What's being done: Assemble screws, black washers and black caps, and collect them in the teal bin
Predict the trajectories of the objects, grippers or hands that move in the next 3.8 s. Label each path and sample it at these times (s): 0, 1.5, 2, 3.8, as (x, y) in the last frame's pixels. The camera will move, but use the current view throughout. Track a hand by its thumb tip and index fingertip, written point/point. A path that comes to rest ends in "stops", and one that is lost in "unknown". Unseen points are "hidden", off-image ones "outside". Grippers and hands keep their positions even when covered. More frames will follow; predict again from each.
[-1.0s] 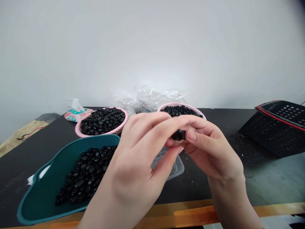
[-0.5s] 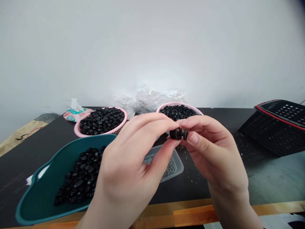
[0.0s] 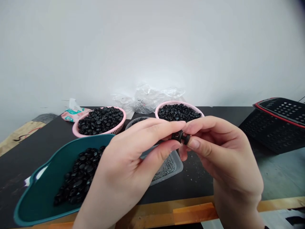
black cap and washer assembly: (181, 137) (175, 141) (173, 139) hidden
left hand: (174, 140)/(194, 130) (185, 150)/(191, 140) (182, 148)/(191, 134) (155, 136)/(151, 131)
right hand: (186, 143)/(189, 133) (180, 147)/(167, 129) (173, 146)/(165, 126) unknown

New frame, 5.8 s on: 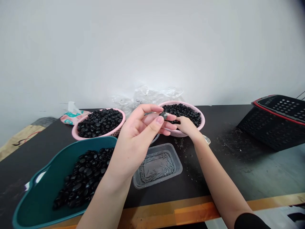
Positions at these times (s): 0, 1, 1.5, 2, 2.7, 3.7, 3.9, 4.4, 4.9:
black washer: (163, 115) (158, 114) (168, 129) (168, 128) (167, 131) (172, 128) (172, 128) (181, 136) (182, 139)
black cap: hidden hidden (180, 124) (178, 126) (176, 130) (176, 128) (176, 128) (191, 135) (192, 141)
left hand: (164, 115)/(164, 112) (161, 114)/(161, 110) (167, 134)/(174, 126) (168, 132)/(175, 127) (167, 136)/(172, 129) (170, 136)/(181, 133) (173, 135)/(185, 122) (181, 142)/(192, 132) (179, 144)/(190, 135)

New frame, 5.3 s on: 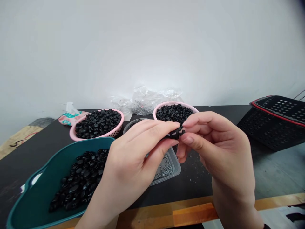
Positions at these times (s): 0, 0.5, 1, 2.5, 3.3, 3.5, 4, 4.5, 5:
black washer: (173, 134) (176, 144) (180, 147) (170, 138) hidden hidden hidden hidden hidden
black cap: (182, 132) (180, 144) (187, 148) (174, 137) hidden hidden hidden hidden hidden
left hand: (169, 139)/(179, 129) (175, 148)/(186, 143) (179, 149)/(194, 144) (167, 141)/(178, 135) unknown
right hand: (179, 137)/(186, 131) (179, 154)/(189, 141) (188, 148)/(182, 164) (177, 132)/(176, 157) (172, 121)/(176, 136) (164, 125)/(172, 136) (174, 126)/(175, 124) (175, 122)/(177, 121) (167, 124)/(165, 126)

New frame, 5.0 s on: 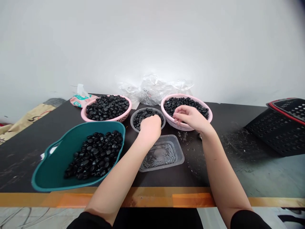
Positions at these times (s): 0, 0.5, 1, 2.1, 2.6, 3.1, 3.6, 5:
black washer: hidden hidden hidden (173, 127) (180, 125) (182, 128) (174, 124) (174, 125)
small silver screw: hidden hidden hidden (185, 128) (186, 126) (189, 128) (183, 124) (180, 125)
black cap: hidden hidden hidden (216, 128) (225, 135) (212, 130) (197, 121) (186, 124)
left hand: (161, 127)/(157, 122) (162, 126)/(164, 128) (162, 120)/(167, 122) (166, 130)/(180, 121) (175, 126)/(186, 123) (176, 128)/(189, 125) (169, 126)/(180, 122) (170, 129)/(181, 122)

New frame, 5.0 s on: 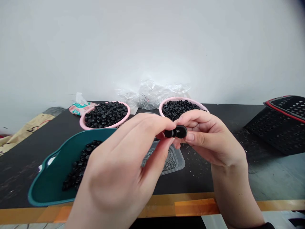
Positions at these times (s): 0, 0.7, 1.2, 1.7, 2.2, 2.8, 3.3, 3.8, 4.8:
black washer: (169, 133) (171, 133) (179, 130) (175, 130) (175, 132) (181, 132) hidden hidden hidden
black cap: (181, 132) (177, 132) (187, 131) (182, 129) (179, 132) (185, 136) hidden hidden hidden
left hand: (165, 138)/(175, 130) (169, 137)/(177, 135) (171, 134)/(182, 128) (169, 131)/(175, 126) (174, 136)/(181, 128) (197, 139)/(197, 120) unknown
right hand: (182, 138)/(183, 124) (177, 137)/(173, 125) (187, 128)/(181, 115) (183, 128)/(182, 124) (180, 132)/(188, 125) (184, 135)/(195, 122) (178, 115)/(179, 115) (182, 122)/(183, 120) (152, 167)/(153, 162)

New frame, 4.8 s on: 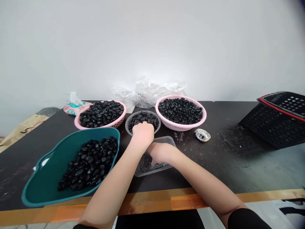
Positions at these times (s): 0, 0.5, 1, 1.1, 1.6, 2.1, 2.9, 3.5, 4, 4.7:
black washer: hidden hidden hidden hidden (158, 122) (164, 128) (162, 127) (160, 125) (159, 129) (161, 129)
small silver screw: hidden hidden hidden hidden (164, 122) (176, 123) (168, 125) (167, 125) (165, 128) hidden
left hand: (154, 134)/(150, 129) (137, 120)/(139, 122) (140, 120)/(141, 120) (140, 119)/(141, 118) (157, 126)/(163, 124) (162, 133)/(168, 129) (161, 131)/(164, 125) (159, 130)/(165, 122) (156, 129)/(166, 123) (161, 134)/(168, 128)
right hand: (148, 165)/(150, 160) (145, 171)/(145, 166) (142, 163)/(144, 160) (143, 156)/(145, 156) (168, 116)/(169, 114) (179, 122)/(183, 119) (172, 129)/(167, 132) (173, 126)/(169, 110) (171, 133)/(171, 120) (168, 132)/(168, 118)

